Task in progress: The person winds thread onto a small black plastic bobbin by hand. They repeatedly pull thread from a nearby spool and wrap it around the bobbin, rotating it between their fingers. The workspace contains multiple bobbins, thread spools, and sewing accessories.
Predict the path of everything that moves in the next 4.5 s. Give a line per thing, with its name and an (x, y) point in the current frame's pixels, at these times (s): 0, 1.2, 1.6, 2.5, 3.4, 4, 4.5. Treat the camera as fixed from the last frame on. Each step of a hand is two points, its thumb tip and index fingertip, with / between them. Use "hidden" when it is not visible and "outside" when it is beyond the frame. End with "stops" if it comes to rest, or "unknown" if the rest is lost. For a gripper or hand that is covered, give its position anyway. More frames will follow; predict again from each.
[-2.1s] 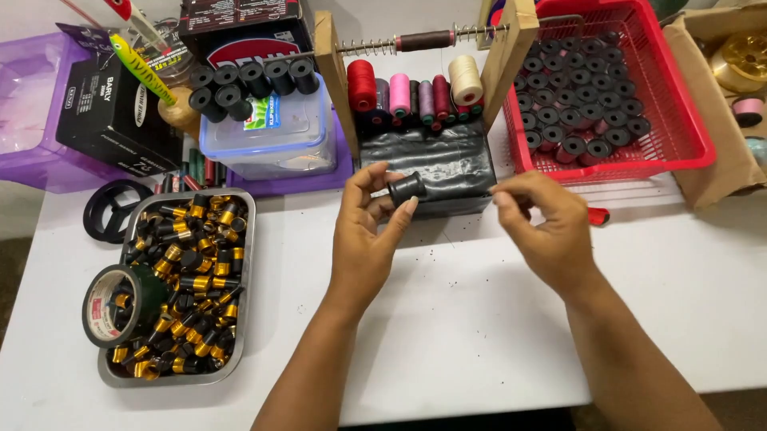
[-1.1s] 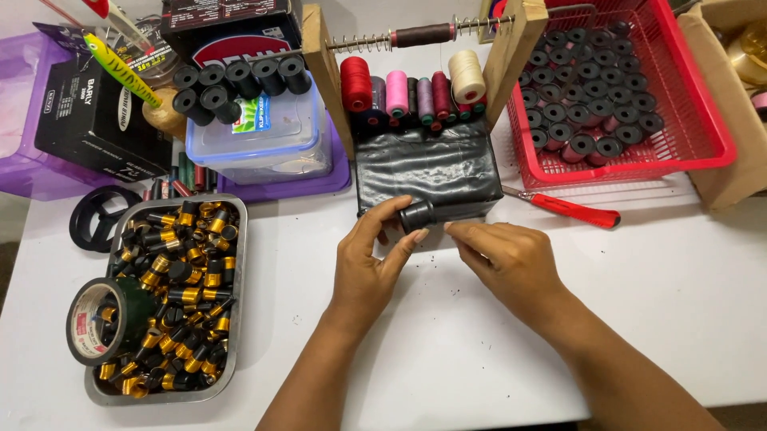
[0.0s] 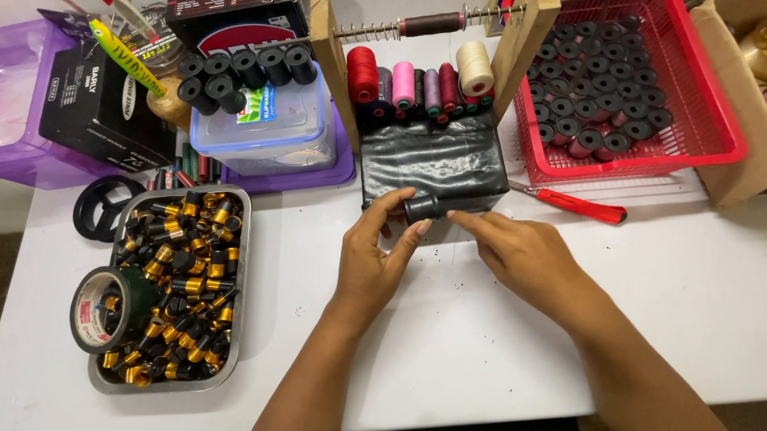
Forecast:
small black plastic bobbin: (422, 208) (456, 249) (451, 255) (452, 253) (454, 252) (414, 224) (434, 252)
left hand: (425, 224)/(412, 190) (455, 258)/(455, 231) (443, 255)/(445, 244) (445, 260)/(447, 239) (450, 261)/(450, 239) (399, 233)/(408, 212) (409, 222)/(452, 247)
right hand: (482, 238)/(457, 216) (456, 255)/(440, 244) (453, 269)/(443, 244) (459, 268)/(449, 242) (456, 266)/(447, 243) (492, 246)/(471, 230) (492, 260)/(468, 255)

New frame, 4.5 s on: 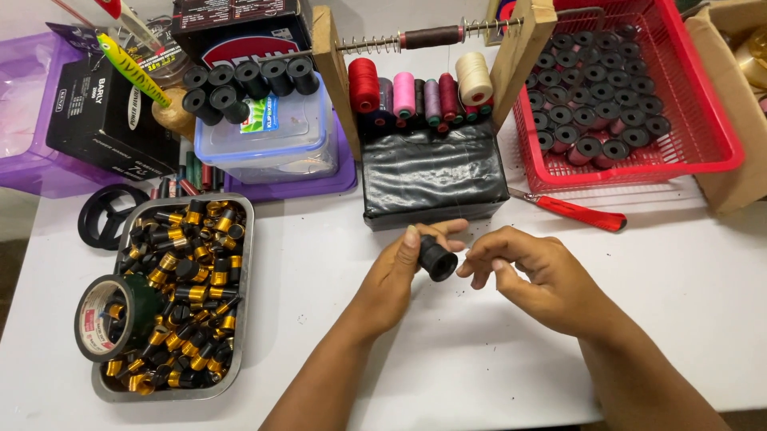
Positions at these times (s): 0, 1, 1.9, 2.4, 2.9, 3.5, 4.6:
small black plastic bobbin: (435, 257) (425, 248) (429, 244) (379, 234) (385, 236) (403, 229) (429, 238)
left hand: (410, 227)/(453, 252) (389, 227)/(439, 238) (401, 225)/(442, 235) (343, 218)/(385, 223) (363, 229)/(391, 230) (390, 229)/(398, 219) (421, 234)/(425, 227)
right hand: (492, 264)/(468, 260) (464, 267)/(468, 246) (446, 271)/(448, 250) (448, 275)/(437, 267) (451, 274)/(442, 273) (470, 258)/(452, 246) (503, 229)/(500, 230)

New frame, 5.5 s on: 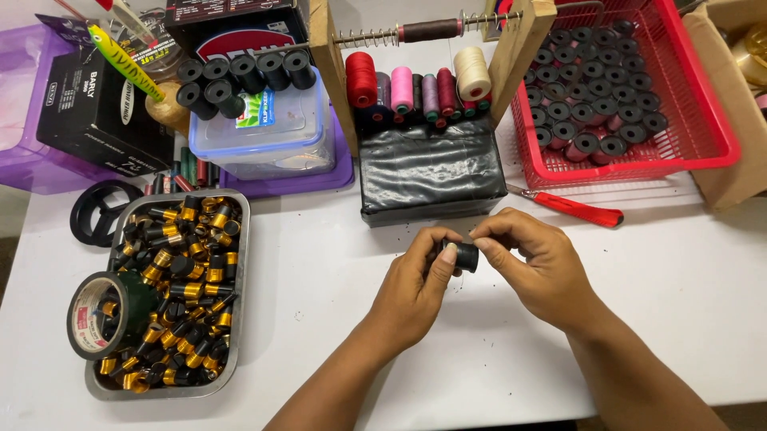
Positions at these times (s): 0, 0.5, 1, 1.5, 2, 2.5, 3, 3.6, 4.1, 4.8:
small black plastic bobbin: (459, 255) (462, 256) (455, 251) (445, 249) (454, 250) (476, 227) (477, 227) (479, 230) (475, 234) (465, 234)
left hand: (450, 246)/(463, 241) (470, 261)/(466, 248) (455, 252)/(460, 242) (439, 242)/(449, 240) (437, 244)/(451, 241) (442, 246)/(443, 242) (456, 251)/(470, 247) (459, 256)/(470, 249) (462, 257)/(469, 251) (464, 251)/(467, 251)
right hand: (479, 239)/(471, 236) (481, 233)/(474, 231) (497, 226)/(499, 189) (450, 272)/(447, 231) (456, 267)/(449, 235) (478, 244)/(484, 215) (475, 241)/(486, 214) (476, 245)/(486, 218) (473, 247)/(481, 221) (470, 252)/(472, 225)

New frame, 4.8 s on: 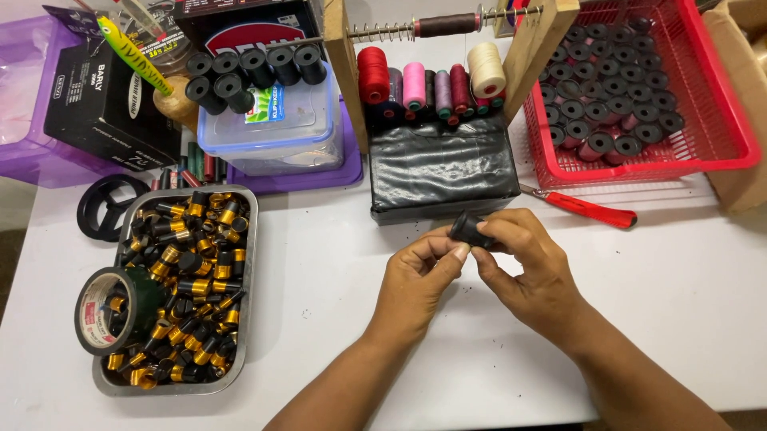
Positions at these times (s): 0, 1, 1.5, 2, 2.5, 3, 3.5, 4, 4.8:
small black plastic bobbin: (472, 231) (485, 234) (481, 248) (479, 253) (479, 253) (470, 251) (481, 240) stops
left hand: (472, 248)/(474, 249) (478, 254)/(481, 263) (441, 254)/(459, 209) (472, 269)/(472, 231) (475, 269)/(474, 231) (470, 264)/(466, 223) (471, 263)/(459, 245) (480, 268)/(456, 229) (453, 257)/(459, 227)
right hand: (477, 250)/(480, 222) (489, 248)/(494, 226) (490, 258)/(485, 236) (484, 269)/(477, 247) (487, 268)/(476, 242) (477, 271)/(469, 239) (480, 260)/(480, 236) stops

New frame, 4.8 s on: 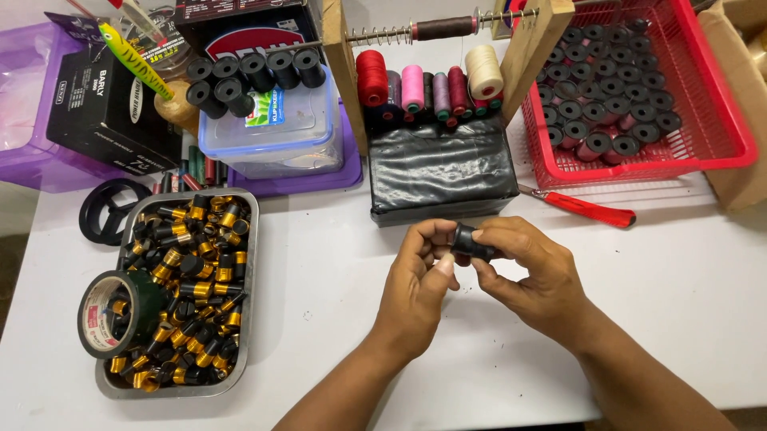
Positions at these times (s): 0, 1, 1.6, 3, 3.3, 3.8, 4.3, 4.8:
small black plastic bobbin: (473, 242) (472, 243) (475, 248) (491, 229) (471, 245) (452, 277) (474, 281) (511, 214)
left hand: (450, 258)/(456, 229) (468, 260)/(455, 236) (447, 253)/(453, 238) (475, 265)/(479, 269) (464, 260)/(463, 254) (437, 251)/(436, 247) (442, 245)/(460, 238) (485, 282)/(484, 276)
right hand: (474, 264)/(476, 240) (476, 267)/(479, 240) (475, 267)/(480, 244) (493, 248)/(494, 220) (474, 264)/(471, 238) (458, 295)/(451, 271) (486, 305)/(481, 272) (517, 232)/(520, 204)

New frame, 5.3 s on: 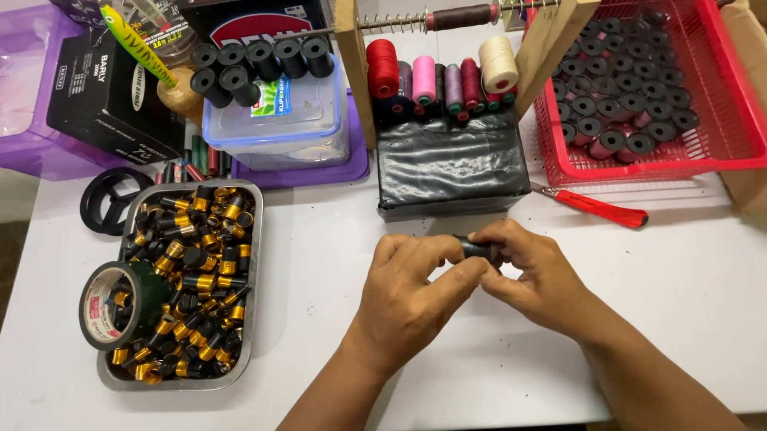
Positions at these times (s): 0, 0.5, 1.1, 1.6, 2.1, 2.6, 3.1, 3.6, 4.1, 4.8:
small black plastic bobbin: (476, 249) (463, 277) (528, 276) (540, 215) (491, 238) (477, 269) (475, 264) (472, 256) (477, 264) (478, 264)
left hand: (469, 258)/(480, 266) (450, 241)/(451, 237) (491, 269)/(489, 249) (515, 284)/(502, 284) (498, 269)/(483, 279) (467, 252)/(466, 255) (474, 251)/(465, 257) (459, 241)/(457, 250) (463, 247)/(461, 261) (468, 249)/(466, 260)
right hand: (479, 272)/(471, 243) (471, 296)/(465, 272) (536, 301)/(549, 268) (547, 232)/(557, 207) (495, 255)/(493, 231) (476, 283)/(466, 258) (478, 283)/(484, 248) (453, 272)/(483, 232) (463, 274)/(479, 227) (459, 268)/(479, 224)

